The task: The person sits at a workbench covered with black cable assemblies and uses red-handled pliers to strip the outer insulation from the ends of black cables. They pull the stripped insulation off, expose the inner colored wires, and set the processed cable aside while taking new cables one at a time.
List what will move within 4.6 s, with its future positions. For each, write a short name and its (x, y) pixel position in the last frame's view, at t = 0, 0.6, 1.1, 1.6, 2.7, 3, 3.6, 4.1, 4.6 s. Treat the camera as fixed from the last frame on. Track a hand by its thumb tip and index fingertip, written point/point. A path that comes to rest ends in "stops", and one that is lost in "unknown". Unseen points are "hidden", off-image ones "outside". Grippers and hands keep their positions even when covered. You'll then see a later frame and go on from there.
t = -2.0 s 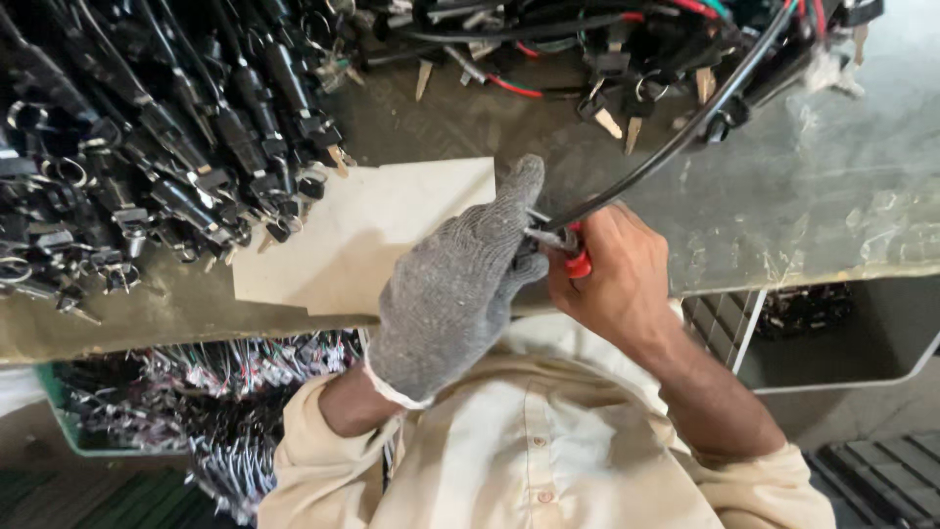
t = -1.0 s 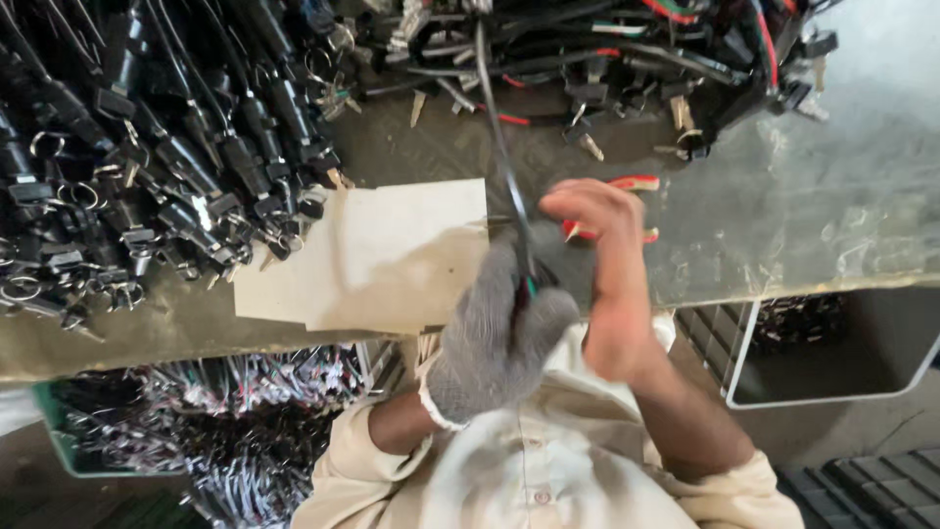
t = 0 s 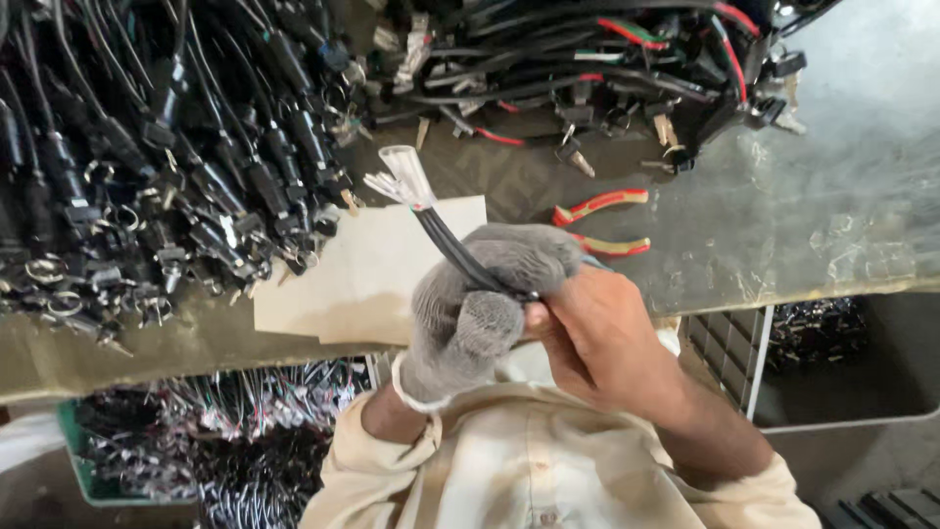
red-handled pliers: (570, 228) (570, 228) (570, 228) (570, 228) (570, 228) (570, 228) (618, 204) (595, 273) (584, 276)
black cable with key switch: (492, 282) (676, 369) (405, 215) (369, 263) (433, 281) (547, 155) (668, 205) (651, 235) (651, 217)
left hand: (489, 312)/(518, 287) (632, 397)/(631, 386) (530, 283)/(518, 241) (554, 299)/(536, 259) (549, 367)/(562, 337) (560, 279)/(565, 254) (559, 303)/(568, 274) (579, 329)/(557, 225) (560, 324)/(540, 245)
right hand: (529, 302)/(522, 277) outside/(879, 338) (537, 303)/(529, 263) (583, 283)/(565, 241) (563, 358)/(520, 325) (573, 289)/(563, 243) (618, 249)/(636, 215) (553, 274)/(600, 258) (575, 293)/(581, 260)

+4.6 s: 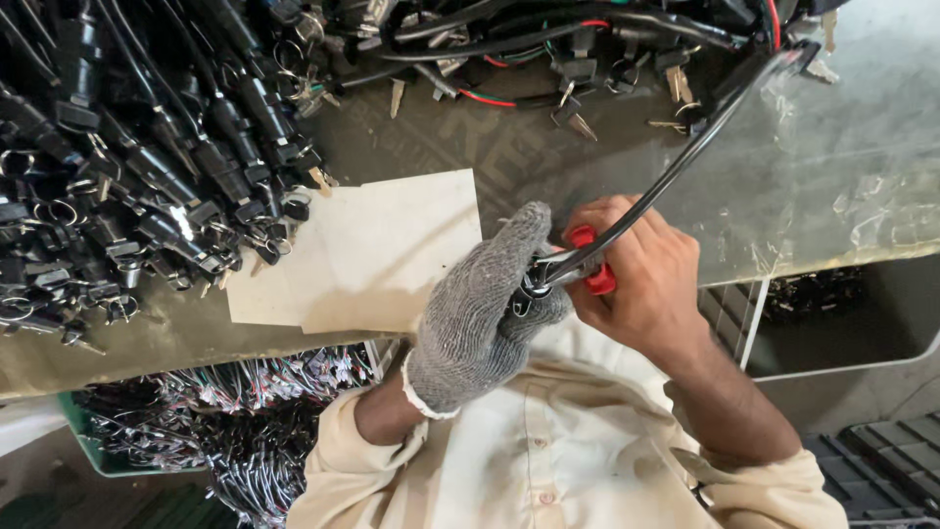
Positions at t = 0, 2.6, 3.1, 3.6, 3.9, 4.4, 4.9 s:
red-handled pliers: (587, 260) (602, 203) stops
pile of black key-switch cables: (139, 154) (114, 132) (35, 202) stops
pile of black cables with colored wires: (595, 41) hidden outside outside outside outside (615, 8)
left hand: (560, 305)/(537, 223) (351, 19)/(304, 13) (170, 147)/(149, 141) (248, 170)/(214, 131) (487, 125)/(470, 30) (534, 118)/outside (543, 85)/outside

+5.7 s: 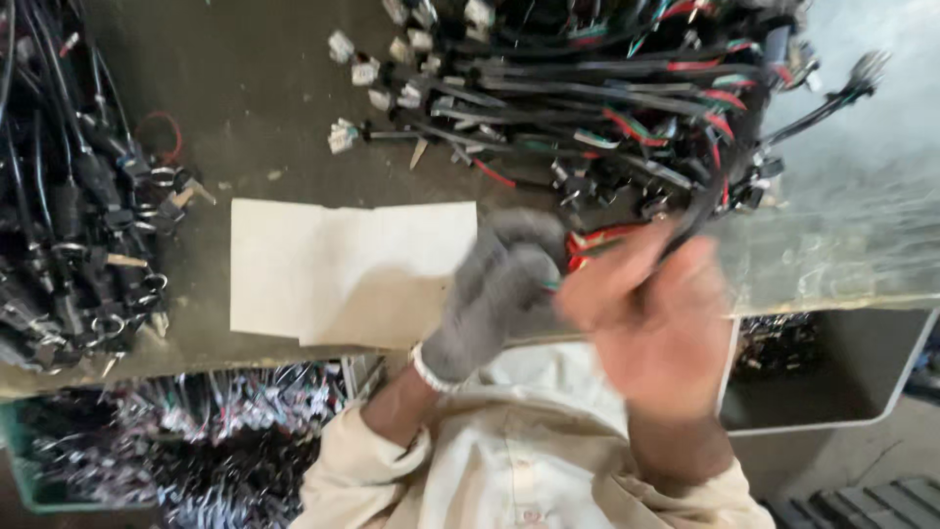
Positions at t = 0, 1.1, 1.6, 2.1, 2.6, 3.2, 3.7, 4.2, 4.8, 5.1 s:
red-handled pliers: (580, 247) (580, 247) (580, 247) (580, 247) (580, 247) (580, 247) (579, 255) (585, 283) (571, 289) (572, 297)
black cable with key switch: (683, 232) (668, 378) (387, 245) (397, 263) (433, 208) (410, 257) (444, 160) (616, 195) (598, 182) (610, 194)
left hand: (548, 275)/(563, 249) (609, 415)/(597, 390) (526, 283)/(517, 252) (546, 306)/(511, 230) (548, 317)/(537, 263) (533, 341)/(538, 324) (484, 279)/(495, 246) (511, 316)/(529, 258) (526, 327)/(497, 227) (532, 325)/(503, 252)
right hand: (666, 254)/(605, 271) (906, 393)/(860, 369) (538, 307)/(542, 269) (559, 295)/(549, 261) (550, 299)/(529, 302) (541, 359)/(503, 311) (548, 296)/(592, 233) (566, 294)/(577, 275) (545, 302)/(555, 264) (559, 308)/(571, 274)

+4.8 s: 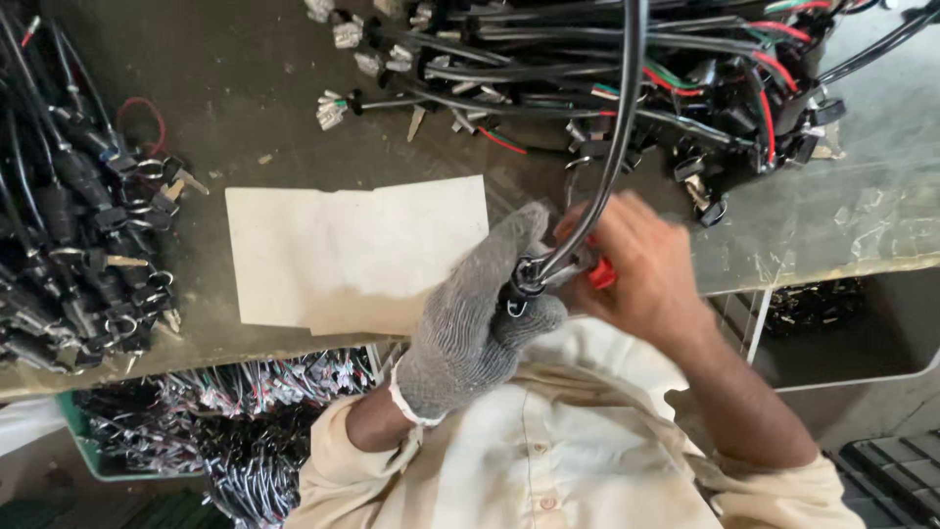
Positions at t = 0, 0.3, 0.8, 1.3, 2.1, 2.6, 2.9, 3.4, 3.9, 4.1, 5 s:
red-handled pliers: (592, 264) (593, 272) (587, 278) (601, 290) (566, 224) stops
black cable with key switch: (621, 147) (637, 158) (671, 155) (703, 199) (184, 81) stops
black cable with key switch: hidden hidden hidden hidden hidden hidden (753, 83) (735, 269) (602, 327) (528, 274) (696, 410)
left hand: (544, 308)/(507, 202) (551, 302)/(515, 228) (548, 296)/(534, 225) (565, 348)/(570, 249) (412, 214)/(352, 161) (577, 249)/(563, 174) (643, 258)/(604, 151) (499, 215)/(513, 197) (523, 243)/(560, 200) (435, 232)/(459, 192) (676, 418)/(686, 402)
right hand: (564, 275)/(573, 234) (580, 279)/(591, 244) (554, 292)/(573, 249) (540, 276)/(574, 261) (705, 30)/(714, 11) unknown

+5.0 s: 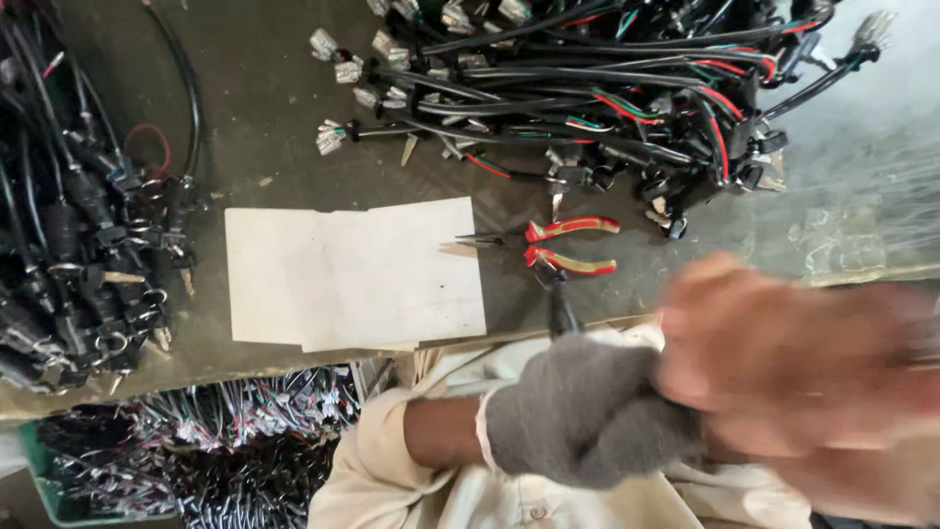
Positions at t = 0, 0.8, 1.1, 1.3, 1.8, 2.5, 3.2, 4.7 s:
red-handled pliers: (535, 244) (535, 244) (535, 244) (535, 244) (535, 244) (535, 244) (535, 244) (577, 271)
black cable with key switch: (668, 404) (370, 251) (374, 302) (375, 305) (377, 262) (397, 238) (387, 263) (623, 193)
left hand: (655, 423)/(664, 407) (515, 276)/(501, 233) (532, 296)/(517, 263) (550, 305)/(539, 267) (534, 291)/(525, 258) (548, 311)/(530, 251) (536, 352)/(545, 325) (524, 310)/(530, 230)
right hand: (933, 396)/(741, 320) (534, 305)/(529, 251) (563, 291)/(550, 251) (559, 288)/(549, 253) (546, 299)/(539, 247) (556, 298)/(541, 293) (543, 356)/(491, 301) (532, 266)/(569, 246)

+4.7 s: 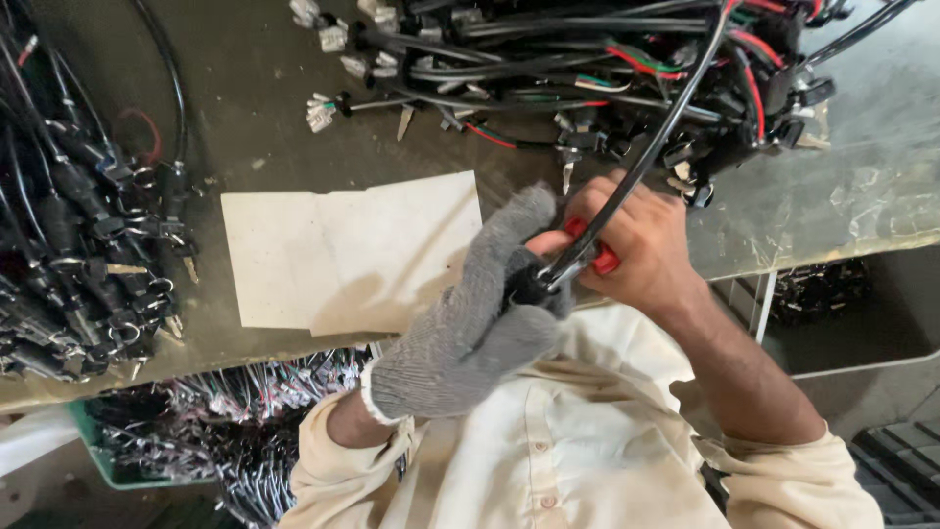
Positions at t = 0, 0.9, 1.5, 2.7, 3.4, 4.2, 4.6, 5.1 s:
red-handled pliers: (590, 247) (587, 265) (586, 273) (545, 211) stops
black cable with key switch: (639, 165) (645, 137) (688, 217) (170, 109) stops
black cable with key switch: hidden hidden hidden (896, 21) (537, 335) (727, 403) (575, 271) (364, 259)
left hand: (533, 292)/(538, 205) (517, 286)/(526, 223) (541, 346)/(564, 255) (560, 256)/(541, 181) (515, 247)/(525, 216) (673, 431)/(683, 405) (536, 281)/(584, 267) (548, 279)/(523, 242)
right hand: (544, 240)/(582, 218) (578, 272)/(590, 243) (516, 269)/(561, 248) outside (587, 368)/(557, 345) (848, 430)/(909, 426) (793, 151)/(738, 147) (560, 278)/(556, 230)

